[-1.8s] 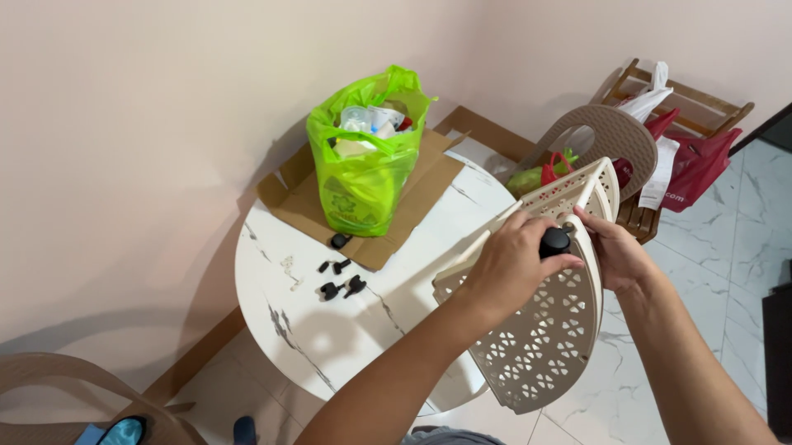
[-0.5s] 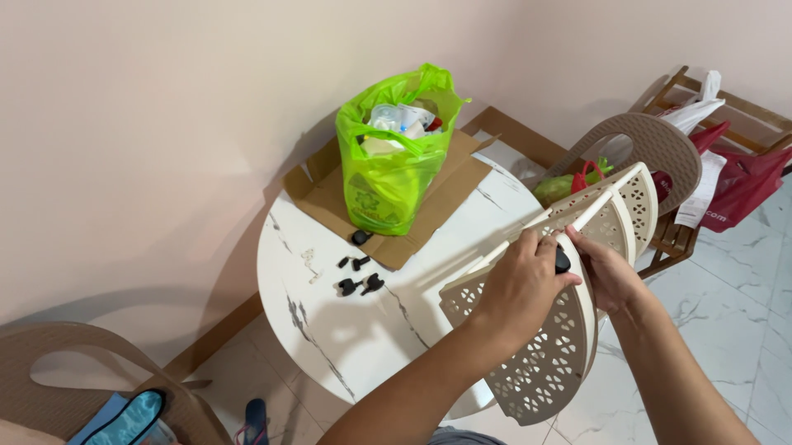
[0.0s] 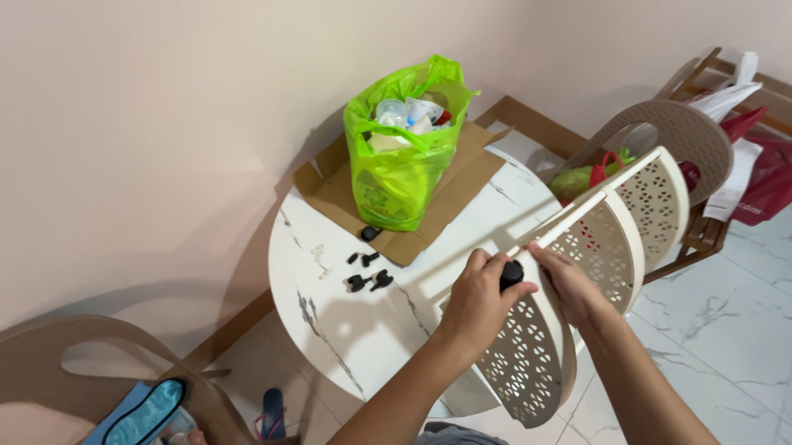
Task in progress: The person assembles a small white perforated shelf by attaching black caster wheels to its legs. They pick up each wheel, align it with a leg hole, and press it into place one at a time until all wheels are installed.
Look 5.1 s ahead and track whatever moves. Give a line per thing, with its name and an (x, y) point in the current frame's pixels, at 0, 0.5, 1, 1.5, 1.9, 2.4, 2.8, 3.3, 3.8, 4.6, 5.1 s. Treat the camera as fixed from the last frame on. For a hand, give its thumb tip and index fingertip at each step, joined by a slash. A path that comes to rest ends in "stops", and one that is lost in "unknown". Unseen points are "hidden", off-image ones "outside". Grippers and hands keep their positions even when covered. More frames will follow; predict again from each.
white perforated corner shelf: (579, 266) (570, 261) (570, 255) (570, 259) (572, 257) (568, 255) (562, 253) stops
black caster wheel: (510, 273) (481, 287) (472, 288) (463, 290) (457, 289) (404, 304) (361, 310) (354, 304) stops
black caster wheel: (370, 232) (370, 232) (370, 232) (370, 232) (370, 232) (370, 232) (370, 232) (370, 232) (375, 245) (389, 238) (387, 250)
left hand: (537, 288)/(509, 261) (500, 296)/(482, 281) (475, 282)/(477, 288) (479, 305)/(456, 283) (470, 296)/(453, 300) (419, 308)/(411, 306) (369, 317)/(357, 305) (371, 279)/(362, 266) (377, 257)/(377, 242) (390, 256)/(399, 240) (342, 250)/(347, 243)
right hand: (535, 245)/(520, 254) (503, 259)/(492, 266) (493, 264)/(481, 268) (479, 262)/(472, 271) (479, 265)/(473, 274) (479, 259)/(474, 268) (469, 239)/(465, 252) (502, 268)/(498, 275) (511, 324)/(519, 319) (480, 336)/(512, 316) (485, 349)/(501, 333)

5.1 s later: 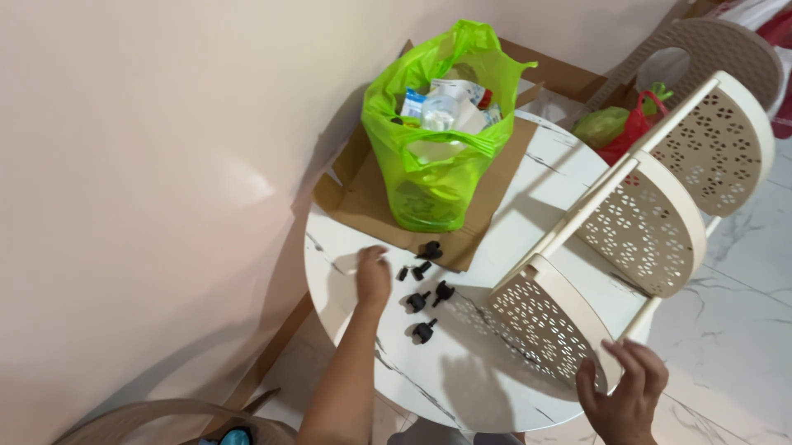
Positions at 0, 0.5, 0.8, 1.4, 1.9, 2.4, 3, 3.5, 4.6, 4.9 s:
black caster wheel: (431, 250) (431, 250) (431, 250) (442, 248) (492, 329) (535, 348) (551, 359) (577, 369) (589, 371) (581, 385)
small black caster socket: (418, 273) (418, 273) (420, 272) (422, 271) (433, 309) (469, 322) (516, 358) (574, 392) (578, 399) (574, 407)
left hand: (381, 260)/(385, 251) (415, 268)/(411, 255) (425, 264)/(419, 246) (421, 284)/(419, 274) (422, 309)/(427, 297) (441, 306)/(462, 300) (471, 331)/(484, 320) (516, 360)/(521, 331) (537, 382)/(538, 356) (537, 387)/(539, 366)
right hand: (588, 360)/(611, 344) (465, 326)/(466, 306) (448, 284)/(450, 261) (441, 257)/(442, 235) (474, 336)/(477, 314) (506, 345)/(509, 333) (521, 359)/(524, 346) (544, 373)/(549, 354) (558, 385)/(568, 357) (561, 399)/(573, 374)

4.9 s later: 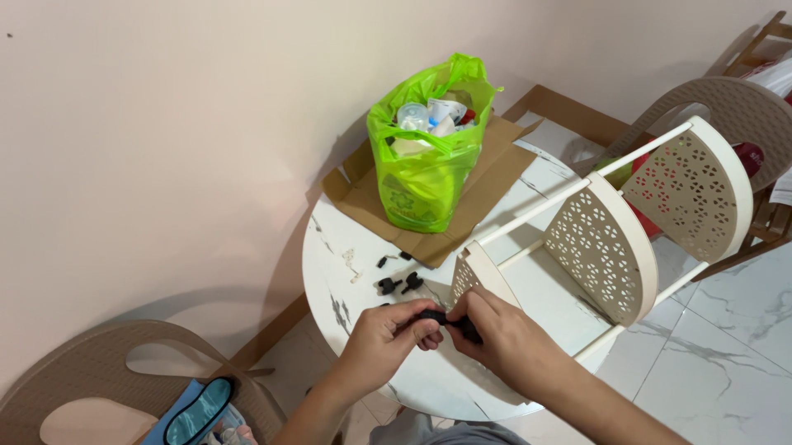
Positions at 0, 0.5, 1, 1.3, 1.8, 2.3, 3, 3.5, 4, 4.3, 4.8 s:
white perforated corner shelf: (598, 251) (598, 251) (598, 251) (598, 251) (598, 251) (598, 251) (598, 251) (608, 258) (648, 249) (715, 257) (782, 258)
black caster wheel: (468, 328) (487, 304) (478, 306) (457, 327) (418, 328) (405, 336) (416, 286) (439, 261) (550, 282) (557, 288) (584, 325)
small black caster socket: (433, 316) (444, 323) (434, 320) (432, 308) (422, 301) (419, 286) (416, 265) (433, 236) (549, 256) (569, 269) (610, 315)
left hand: (433, 324)/(442, 313) (449, 335)/(452, 315) (445, 333)/(448, 316) (448, 325)/(449, 310) (432, 311)/(436, 302) (403, 320)/(397, 313) (439, 283)/(441, 285) (470, 264)/(465, 259) (578, 292)/(564, 281) (582, 302)/(565, 291) (601, 327)/(581, 328)
right hand: (451, 338)/(463, 318) (469, 299)/(473, 270) (467, 302)/(472, 273) (465, 305)/(459, 297) (482, 312)/(473, 307) (452, 350)/(449, 345) (561, 215)/(534, 227) (595, 212)/(578, 222) (698, 232)/(677, 241) (748, 245)/(718, 267) (769, 260)/(747, 295)

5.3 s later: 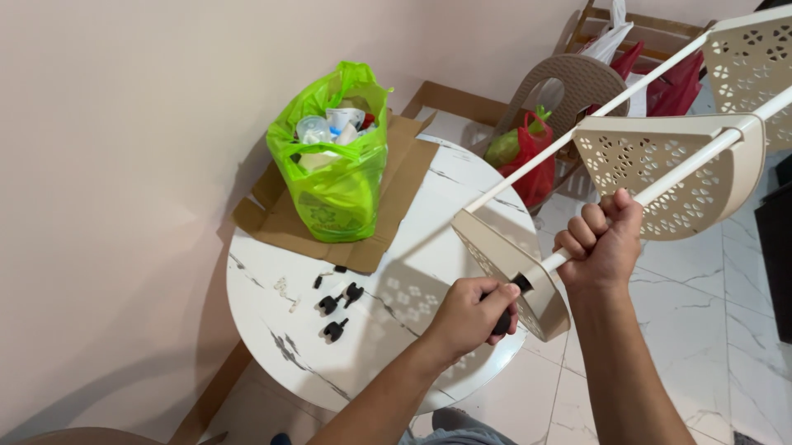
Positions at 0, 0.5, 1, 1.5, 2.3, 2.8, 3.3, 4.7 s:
white perforated corner shelf: (662, 173) (676, 163) (646, 148) (644, 137) (495, 189) (488, 192) (487, 195) (497, 208)
black caster wheel: (501, 319) (495, 316) (497, 308) (495, 329) (492, 364) stops
small black caster socket: (521, 283) (518, 284) (511, 288) (511, 287) (500, 347) stops
left hand: (513, 284)/(514, 314) (502, 296)/(507, 299) (498, 296)/(495, 316) (497, 292)/(493, 307) (380, 249)/(391, 252) (399, 244)/(401, 242) (313, 288)/(316, 283) (323, 326)/(323, 323)
right hand: (623, 190)/(613, 217) (629, 187)/(619, 219) (601, 181)/(593, 210) (599, 172)/(593, 203) (571, 195)/(579, 219) (548, 228)/(544, 241) (545, 252)/(543, 256) (527, 287)/(532, 294)

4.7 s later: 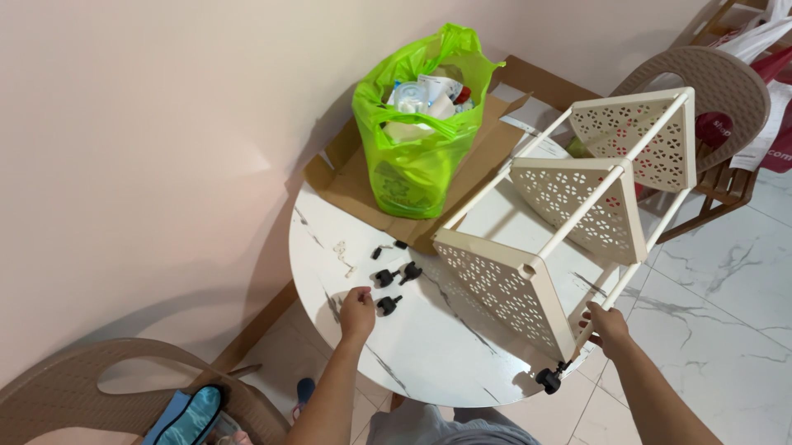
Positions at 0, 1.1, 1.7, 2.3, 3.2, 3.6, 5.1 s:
black caster wheel: (384, 277) (384, 271) (414, 327) (439, 342) (482, 388) (495, 383) outside
small black caster socket: (401, 245) (401, 245) (401, 245) (401, 245) (406, 246) (464, 347) (554, 431)
left hand: (368, 295)/(368, 292) (390, 283)/(387, 266) (421, 340)/(422, 314) (427, 347)/(421, 329) (408, 252)/(405, 244) (461, 349)/(460, 334) outside/(531, 444)
right hand: (588, 301)/(590, 309) (584, 349)/(599, 336) (446, 329)/(440, 326) (453, 334)/(447, 330) (501, 376)/(483, 382) (485, 362)/(483, 345) (565, 419)/(540, 389)

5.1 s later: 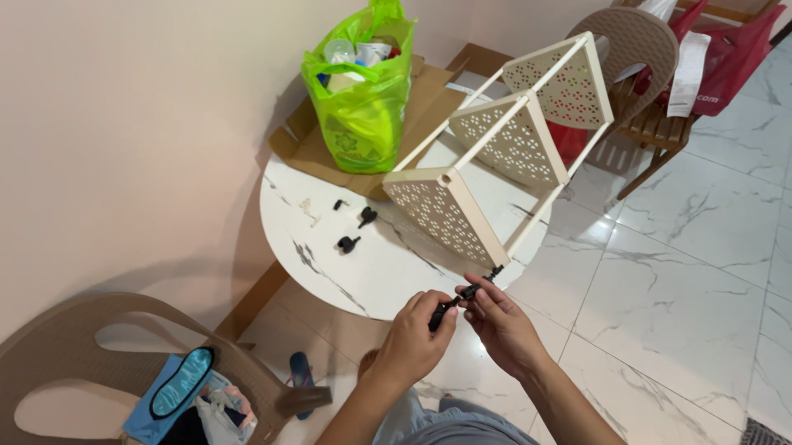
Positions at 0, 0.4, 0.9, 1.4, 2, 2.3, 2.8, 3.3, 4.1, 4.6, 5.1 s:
black caster wheel: (438, 316) (425, 296) (400, 278) (420, 224) (439, 198) (443, 197) (451, 196) (451, 204) (444, 219) (442, 214) (452, 212)
small black caster socket: (468, 293) (450, 281) (427, 264) (429, 206) (444, 184) (448, 182) (455, 177) (460, 186) (453, 190) (451, 183) (456, 188)
left hand: (453, 311)/(446, 301) (437, 294)/(425, 289) (423, 274)/(423, 290) (429, 219)/(424, 227) (442, 195)/(434, 201) (450, 197)/(440, 201) (460, 194)/(450, 205) (461, 198)/(456, 209) (446, 194)/(455, 212) (459, 218)/(438, 195) (458, 208)/(454, 219)
right hand: (483, 291)/(467, 276) (461, 285)/(446, 277) (440, 269)/(428, 270) (488, 182)/(489, 180) (500, 146)/(483, 154) (500, 148)/(488, 156) (506, 147)/(495, 155) (501, 151)/(494, 159) stops

